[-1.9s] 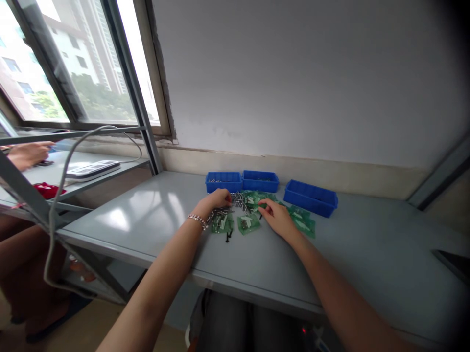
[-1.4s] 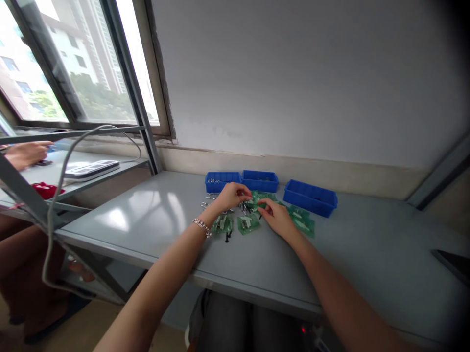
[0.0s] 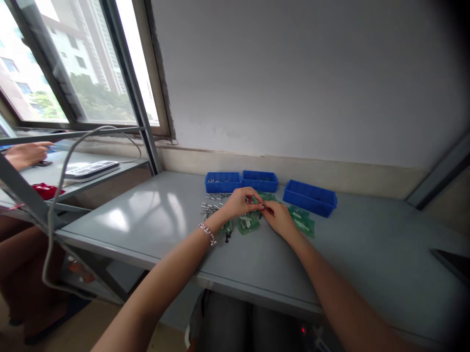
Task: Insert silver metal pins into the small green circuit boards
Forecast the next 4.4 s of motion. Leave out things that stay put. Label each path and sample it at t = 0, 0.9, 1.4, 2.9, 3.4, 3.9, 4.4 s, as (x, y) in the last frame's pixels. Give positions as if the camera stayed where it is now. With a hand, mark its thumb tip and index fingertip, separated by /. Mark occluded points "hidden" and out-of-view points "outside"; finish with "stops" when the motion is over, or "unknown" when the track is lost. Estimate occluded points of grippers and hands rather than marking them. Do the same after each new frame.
silver metal pin: (256, 202) (209, 172) (204, 177) (208, 174) hidden hidden hidden
left hand: (264, 208)/(262, 204) (218, 170)/(214, 169) (210, 174)/(206, 173) (214, 173)/(212, 172) (238, 207)/(246, 206) (245, 202)/(244, 201) (252, 200)/(252, 197)

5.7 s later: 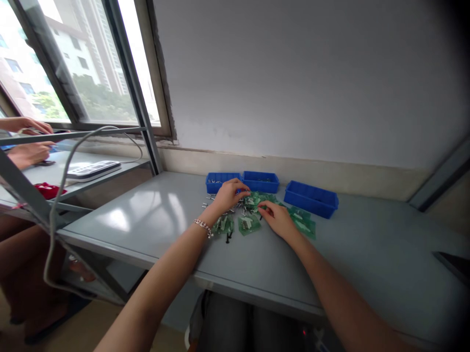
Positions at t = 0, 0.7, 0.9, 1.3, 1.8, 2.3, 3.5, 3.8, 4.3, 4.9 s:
silver metal pin: (244, 191) (203, 178) (205, 180) (204, 182) (205, 180) hidden hidden hidden hidden hidden
left hand: (249, 192)/(249, 191) (208, 175)/(207, 174) (209, 177)/(208, 176) (208, 179)/(208, 178) (208, 178)/(208, 177) (226, 195)/(227, 194) (253, 205)/(255, 202) (256, 205)/(257, 203) stops

